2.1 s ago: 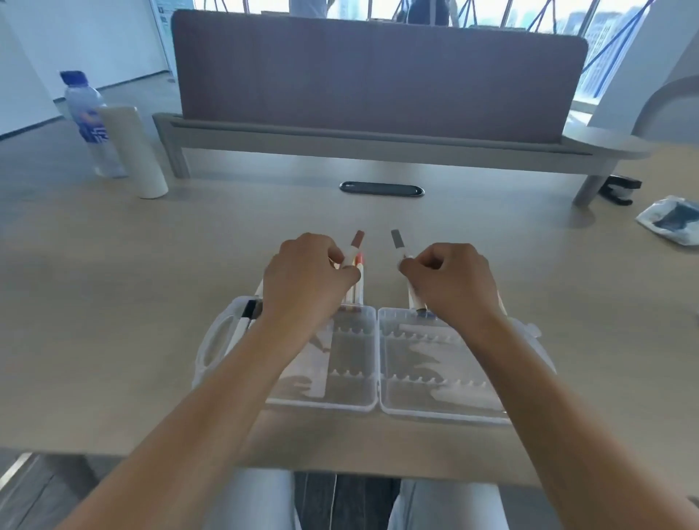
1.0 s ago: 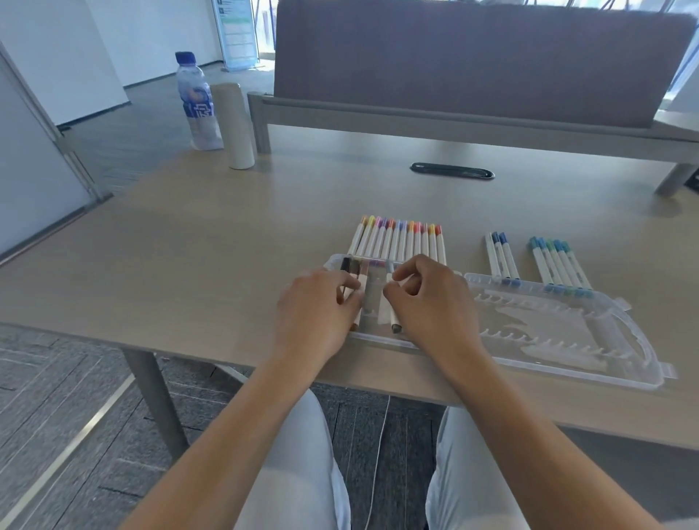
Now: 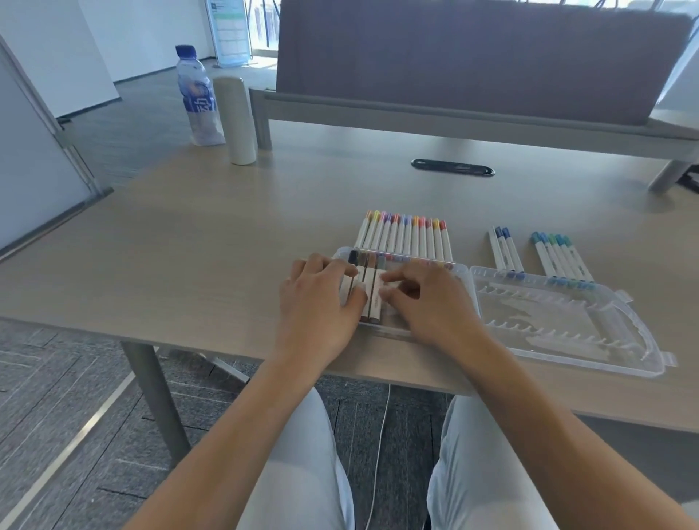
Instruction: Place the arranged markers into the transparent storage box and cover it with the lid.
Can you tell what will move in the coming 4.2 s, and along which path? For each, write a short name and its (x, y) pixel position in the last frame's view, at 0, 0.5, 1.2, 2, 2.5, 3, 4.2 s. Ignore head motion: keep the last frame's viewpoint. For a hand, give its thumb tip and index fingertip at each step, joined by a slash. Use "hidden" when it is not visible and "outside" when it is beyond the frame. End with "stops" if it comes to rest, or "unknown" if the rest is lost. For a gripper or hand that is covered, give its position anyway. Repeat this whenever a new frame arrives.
beige-capped marker: (496, 251) (496, 251) (496, 239) (430, 219) (391, 274) (392, 284) hidden
navy-capped marker: (505, 251) (505, 251) (505, 251) (502, 231) (430, 290) (421, 292) hidden
left hand: (358, 282)/(354, 270) (505, 248)/(492, 242) (496, 241)/(487, 242) (430, 225)/(427, 223) (390, 276)/(386, 270) (396, 275)/(393, 273) (465, 263)/(449, 253)
right hand: (382, 284)/(381, 274) (550, 274)/(548, 277) (522, 239)/(524, 237) (501, 225)/(508, 243) (423, 275)/(432, 268) (417, 280)/(422, 272) (518, 282)/(513, 280)

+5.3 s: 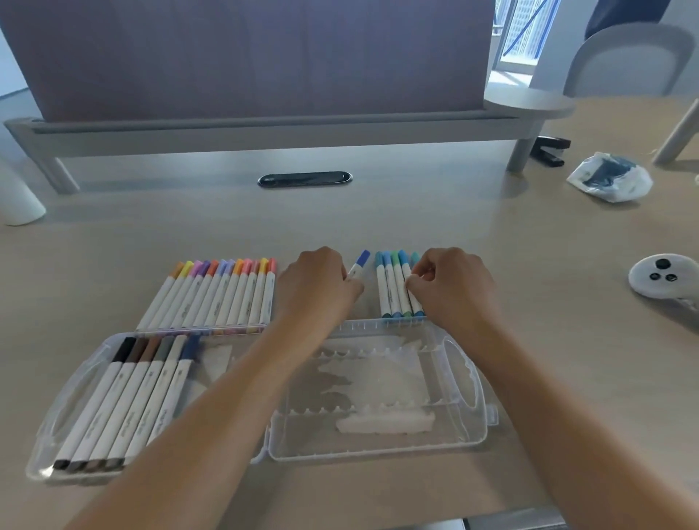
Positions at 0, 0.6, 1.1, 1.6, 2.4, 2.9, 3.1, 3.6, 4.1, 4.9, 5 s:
royal blue-capped marker: (353, 274) (298, 271) (171, 379) (181, 385) (180, 392) (181, 397) stops
sky blue-capped marker: (411, 284) (375, 286) (241, 390) (238, 395) (238, 397) (189, 404) (193, 404) (195, 395) stops
left hand: (355, 276)/(344, 283) (300, 279)/(295, 277) (170, 372)/(167, 353) (173, 374)/(185, 359) (170, 395)/(185, 379) (144, 419)/(149, 392) (141, 418)/(146, 389) (194, 379)/(190, 353) (359, 286)/(347, 271) (347, 277)/(344, 267) (347, 277)/(344, 267)
right hand: (420, 279)/(415, 279) (379, 285)/(384, 298) (238, 373)/(243, 355) (241, 378)/(243, 365) (238, 381)/(240, 365) (193, 384)/(196, 373) (194, 382)/(203, 367) (269, 354)/(266, 362) (411, 288)/(410, 282) (373, 278)/(394, 287) (374, 274)/(396, 289)

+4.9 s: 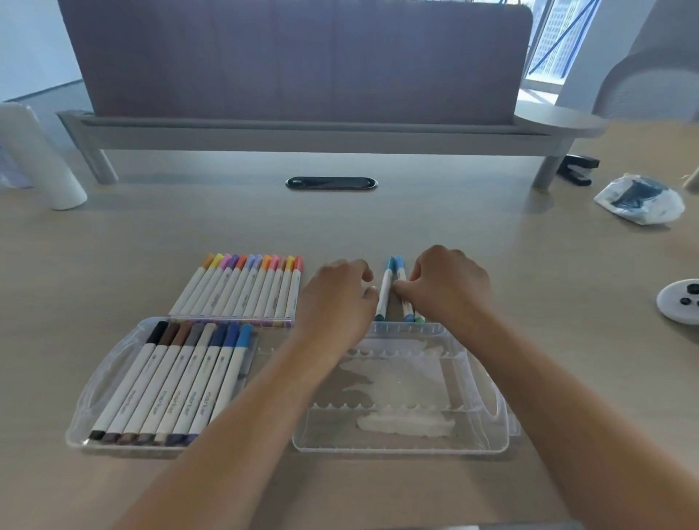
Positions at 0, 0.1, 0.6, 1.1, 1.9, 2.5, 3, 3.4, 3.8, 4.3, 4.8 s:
light blue-capped marker: (405, 290) (407, 288) (497, 293) (486, 300) (297, 363) (234, 390) (241, 375) stops
teal-capped marker: (384, 291) (384, 291) (387, 285) (390, 279) (223, 317) (175, 373) (208, 377) (257, 371) stops
green-capped marker: (456, 301) (456, 301) (456, 301) (456, 301) (456, 301) (456, 301) (456, 301) (456, 301) (456, 301) (456, 301) (471, 292)
left hand: (372, 280)/(369, 270) (372, 280)/(369, 270) (422, 279)/(414, 263) (392, 286)/(381, 285) (227, 324)/(218, 313) (174, 378)/(175, 364) (207, 382)/(208, 357) (262, 372)/(262, 354) (263, 377)/(260, 361) (407, 304)/(385, 298) (428, 296)/(415, 294)
right hand: (397, 282)/(417, 293) (398, 278)/(419, 295) (496, 286)/(498, 302) (485, 298)/(484, 307) (292, 350)/(300, 318) (230, 373)/(239, 360) (253, 373)/(256, 365) (316, 372)/(321, 375) (312, 375)/(320, 377) (478, 307)/(477, 299) (475, 302)/(478, 302)

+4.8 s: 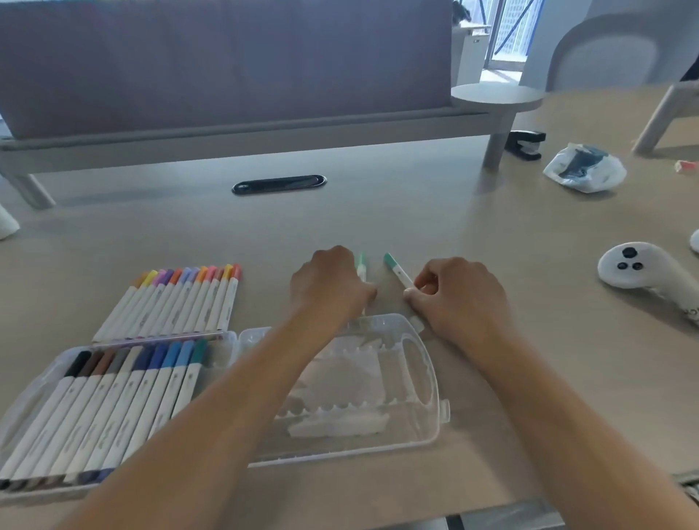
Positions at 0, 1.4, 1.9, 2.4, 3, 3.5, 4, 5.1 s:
transparent storage box: (224, 399) (224, 399) (224, 399) (228, 402) (136, 436) (102, 417) (130, 392) (130, 392)
light green-capped marker: (362, 280) (105, 394) (149, 398) (203, 394) (69, 401) stops
green-capped marker: (406, 282) (176, 412) (61, 412) stops
red-capped marker: (228, 299) (228, 299) (228, 299) (228, 299) (228, 299) (228, 299) (228, 299) (218, 275)
orange-capped marker: (161, 303) (161, 303) (161, 303) (161, 303) (161, 303) (161, 303) (161, 303) (164, 284)
left hand: (367, 290)/(354, 290) (103, 395)/(109, 369) (160, 394)/(162, 371) (205, 386)/(218, 367) (97, 427)/(119, 398) (59, 406)/(87, 381) (101, 347)/(116, 354) (152, 292)/(152, 296)
right hand: (414, 291)/(418, 290) (176, 400)/(186, 385) (224, 389)/(229, 377) (251, 390)/(259, 388) (148, 428)/(172, 430) (116, 404)/(134, 407) (160, 348)/(174, 359) (233, 279)/(244, 282)

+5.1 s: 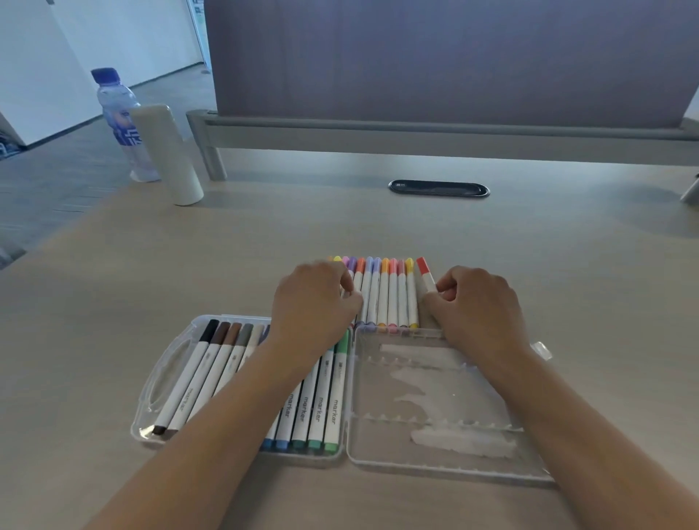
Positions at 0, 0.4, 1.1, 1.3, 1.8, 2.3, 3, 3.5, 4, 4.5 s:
red-capped marker: (430, 286) (439, 268) (372, 393) (356, 404) (356, 408) (357, 405) stops
orange-capped marker: (358, 281) (360, 278) (317, 344) (304, 374) (321, 382) (374, 374) (378, 376) (377, 393) stops
purple-capped marker: (352, 266) (352, 266) (352, 266) (352, 266) (352, 266) (352, 266) (352, 266) (348, 275) (344, 284) (338, 262)
left hand: (353, 288)/(351, 292) (356, 280)/(345, 295) (318, 354)/(315, 365) (299, 388)/(300, 392) (318, 398)/(315, 383) (393, 369)/(383, 353) (375, 370)/(373, 357) (344, 281)/(338, 291) (343, 274)/(333, 275) (338, 265)/(323, 281)
right hand: (431, 290)/(436, 294) (439, 278)/(441, 275) (361, 379)/(370, 362) (357, 387)/(363, 373) (358, 392)/(357, 380) (439, 392)/(448, 414) (434, 396)/(439, 410) (417, 326)/(415, 328) (389, 286)/(391, 284) (365, 278)/(385, 286)

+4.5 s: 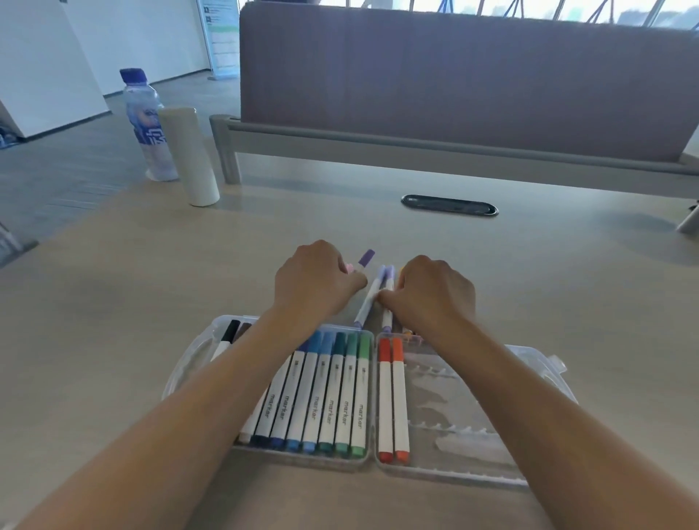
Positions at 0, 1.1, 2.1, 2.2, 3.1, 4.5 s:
purple-capped marker: (356, 270) (417, 382) (415, 405) stops
lavender-capped marker: (389, 299) (484, 409) (438, 400) (430, 402) (428, 408) (428, 408)
pale periwinkle-capped marker: (370, 297) (370, 297) (370, 297) (370, 297) (370, 297) (480, 333)
left hand: (360, 272)/(344, 287) (431, 370)/(420, 357) (404, 404)/(395, 378) (403, 406)/(395, 387) (343, 325)/(337, 316) (390, 287)/(383, 279)
right hand: (383, 287)/(404, 295) (483, 400)/(490, 380) (432, 384)/(439, 371) (426, 387)/(431, 374) (393, 317)/(395, 303) (474, 325)/(476, 319)

